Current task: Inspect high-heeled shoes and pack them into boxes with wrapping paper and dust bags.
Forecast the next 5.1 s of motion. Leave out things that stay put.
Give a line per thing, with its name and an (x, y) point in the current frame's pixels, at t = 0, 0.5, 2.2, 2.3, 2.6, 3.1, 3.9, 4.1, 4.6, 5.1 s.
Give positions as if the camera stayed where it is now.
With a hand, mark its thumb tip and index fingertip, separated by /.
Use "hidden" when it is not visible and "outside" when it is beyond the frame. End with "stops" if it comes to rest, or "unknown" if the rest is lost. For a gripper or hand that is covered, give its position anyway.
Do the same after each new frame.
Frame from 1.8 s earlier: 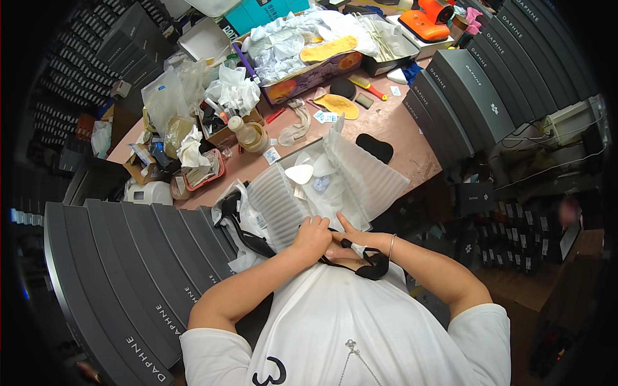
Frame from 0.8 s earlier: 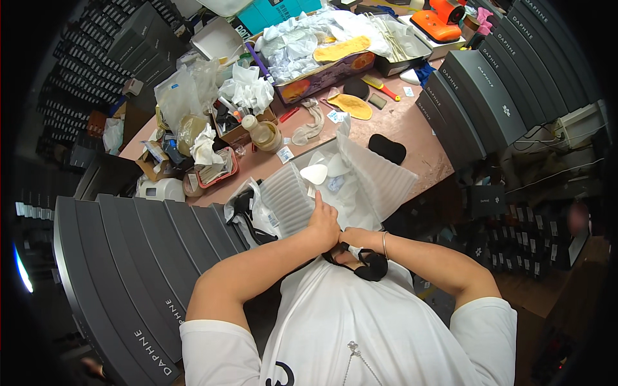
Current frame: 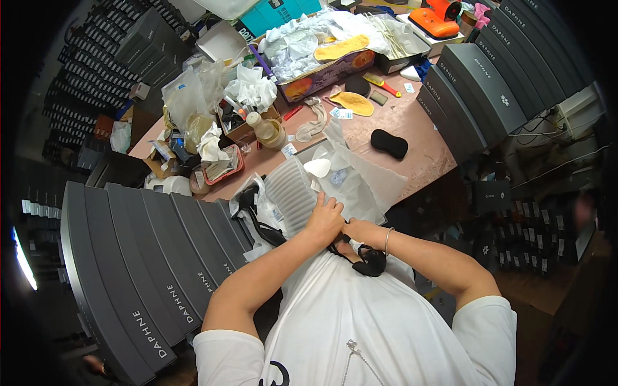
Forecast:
left hand: (336, 225)/(336, 223) (334, 232)/(337, 228) (328, 236)/(334, 233) (327, 236)/(331, 232) (327, 231)/(326, 224) (326, 234)/(324, 224) (328, 231)/(328, 223) (329, 232)/(328, 226) (325, 235)/(321, 230) (325, 229)/(321, 224)
right hand: (344, 249)/(345, 234) (338, 247)/(333, 242) (331, 251)/(328, 244) (333, 253)/(330, 245) (336, 252)/(336, 244) (343, 258)/(337, 252) (342, 254)/(340, 252) (342, 255)/(337, 243) (333, 251)/(327, 238) (335, 255)/(327, 231)

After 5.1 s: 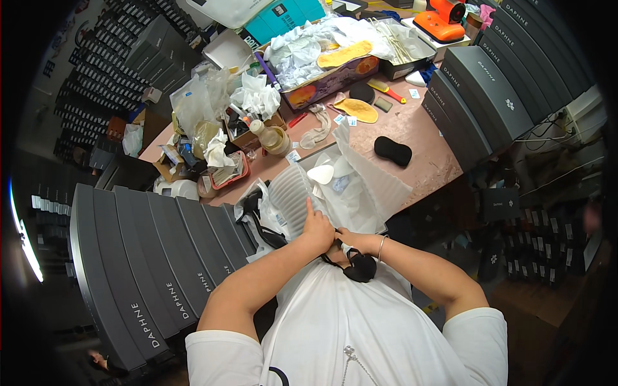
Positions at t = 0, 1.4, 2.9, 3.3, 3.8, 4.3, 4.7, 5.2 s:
black high-heeled shoe: (349, 260) (352, 264) (344, 260) (315, 260) (329, 259) (345, 276) (347, 275) (348, 270)
left hand: (327, 235)/(324, 230) (326, 242)/(327, 237) (291, 244)/(290, 236) (283, 223)/(303, 220) (297, 232)/(316, 229) (306, 248)/(326, 242) (310, 252)/(327, 246) (315, 251)/(328, 244)
right hand: (336, 261)/(330, 237) (347, 265)/(328, 236) (334, 253)/(323, 245) (313, 240)/(301, 232) (319, 244)/(313, 240) (325, 255)/(325, 255) (344, 267)/(324, 263) (330, 262)/(327, 260)

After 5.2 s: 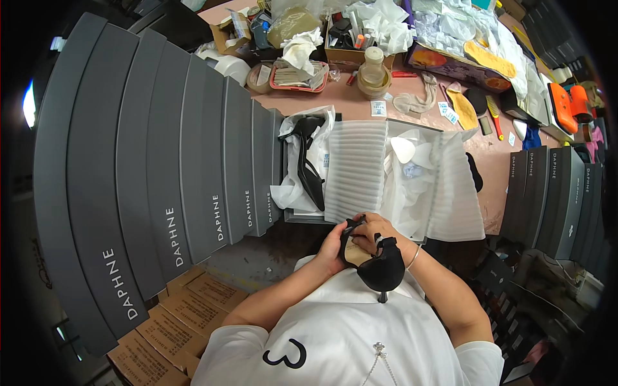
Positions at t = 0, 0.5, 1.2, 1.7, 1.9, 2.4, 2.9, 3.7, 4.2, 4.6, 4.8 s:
black high-heeled shoe: (369, 259) (373, 257) (375, 258) (377, 252) (374, 234) (389, 249) (385, 251) (376, 211) (357, 207) (371, 221) (367, 224)
left hand: (348, 220)/(365, 220) (351, 221)/(366, 222) (355, 217)/(372, 224) (355, 213)/(371, 220) (356, 212)/(371, 215) (361, 191)/(379, 199) (352, 190)/(364, 190) (349, 166)/(372, 176) (338, 155)/(359, 167) (352, 163)/(371, 174) (349, 163)/(368, 172)
right hand: (357, 241)/(353, 235) (359, 244)/(354, 238) (363, 242)/(366, 230) (364, 242)/(366, 233) (374, 240)/(372, 228) (371, 209)/(375, 177) (362, 198)/(360, 189) (397, 207)/(385, 194) (396, 199)/(386, 190) (364, 201)/(364, 187) (359, 198)/(365, 191)

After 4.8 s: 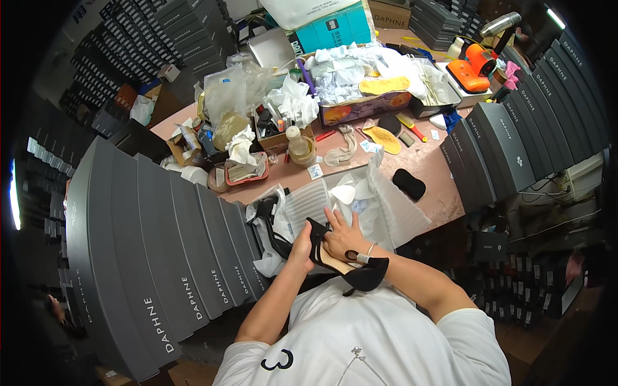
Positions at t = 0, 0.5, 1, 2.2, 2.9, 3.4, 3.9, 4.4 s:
black high-heeled shoe: (343, 263) (344, 258) (349, 263) (345, 262) (342, 263) (329, 246) (321, 255) (334, 251)
white toe-shaped shoe insert: (343, 194) (343, 194) (343, 194) (343, 194) (343, 194) (340, 193) (339, 195) (322, 232)
left hand: (308, 222)/(326, 224) (310, 218)/(326, 222) (313, 219)/(329, 221) (309, 216)/(325, 219) (309, 219)/(327, 222) (295, 217)/(314, 219) (301, 219)/(320, 219) (314, 239)/(331, 239)
right hand: (326, 246)/(329, 239) (347, 243)/(346, 235) (333, 233)/(329, 217) (324, 245)/(325, 237) (321, 244)/(319, 243) (341, 196)/(344, 188) (343, 204)/(346, 192) (334, 245)/(326, 237)

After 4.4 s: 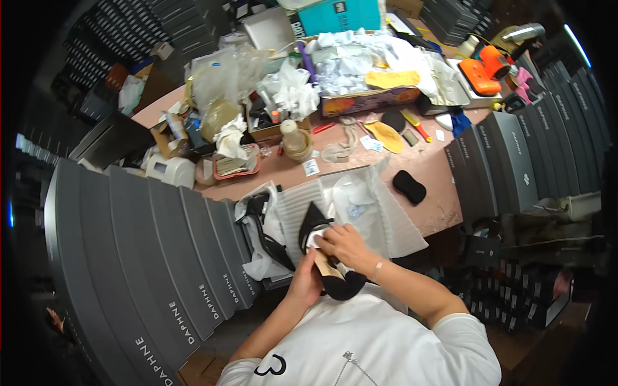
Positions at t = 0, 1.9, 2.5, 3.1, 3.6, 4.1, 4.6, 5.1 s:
black high-heeled shoe: (327, 259) (322, 248) (329, 248) (354, 248) (343, 232) (357, 218) (363, 223) (358, 221)
crumpled bluish-white paper wad: (355, 211) (315, 230) (331, 237) (357, 231) hidden hidden hidden hidden
left hand: (306, 246)/(325, 245) (303, 231)/(310, 230) (318, 236)/(327, 236) (358, 247)/(353, 238) (322, 272)/(318, 264) (334, 330)/(327, 327) (329, 319)/(328, 317) (299, 308)/(298, 306)
right hand: (327, 252)/(319, 244) (323, 244)/(322, 230) (333, 255)/(328, 240) (354, 235)/(350, 199) (350, 219)/(344, 193) (364, 267)/(348, 241) (363, 250)/(353, 241) (272, 253)/(267, 223)

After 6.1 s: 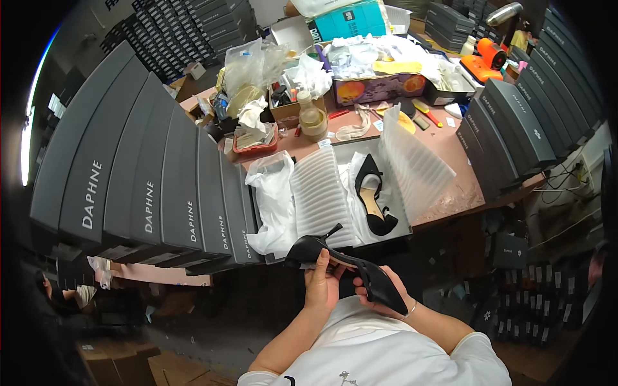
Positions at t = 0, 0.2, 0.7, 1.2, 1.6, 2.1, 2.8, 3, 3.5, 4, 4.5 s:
black high-heeled shoe: (373, 197) (373, 197) (371, 193) (381, 186) (325, 196) (349, 207) (353, 215) (352, 207) (326, 192) (337, 206) (338, 233)
black high-heeled shoe: (348, 264) (340, 263) (315, 238) (323, 207) (311, 220) (324, 217) (330, 224) (325, 222) (288, 187) stops
white fabric dust bag: (354, 197) (354, 197) (354, 197) (377, 209) (373, 251) (374, 262) (377, 268) (372, 265) (373, 254) stops
left hand: (321, 252)/(330, 255) (311, 249)/(326, 249) (283, 222)/(314, 214) (301, 200)/(335, 201) (283, 197)/(312, 192) (296, 196)/(326, 199) (304, 203)/(333, 206) (298, 201)/(327, 205) (331, 183)/(333, 173) (333, 235)/(327, 219) (268, 214)/(269, 207)
right hand: (375, 267)/(357, 269) (367, 260)/(346, 260) (382, 229)/(383, 210) (378, 139)/(381, 147) (342, 205)/(332, 180) (381, 225)/(362, 207) (384, 232)/(365, 215) (386, 231)/(369, 209) (366, 211)/(354, 190) (386, 189)/(379, 169) (388, 201)/(366, 209)

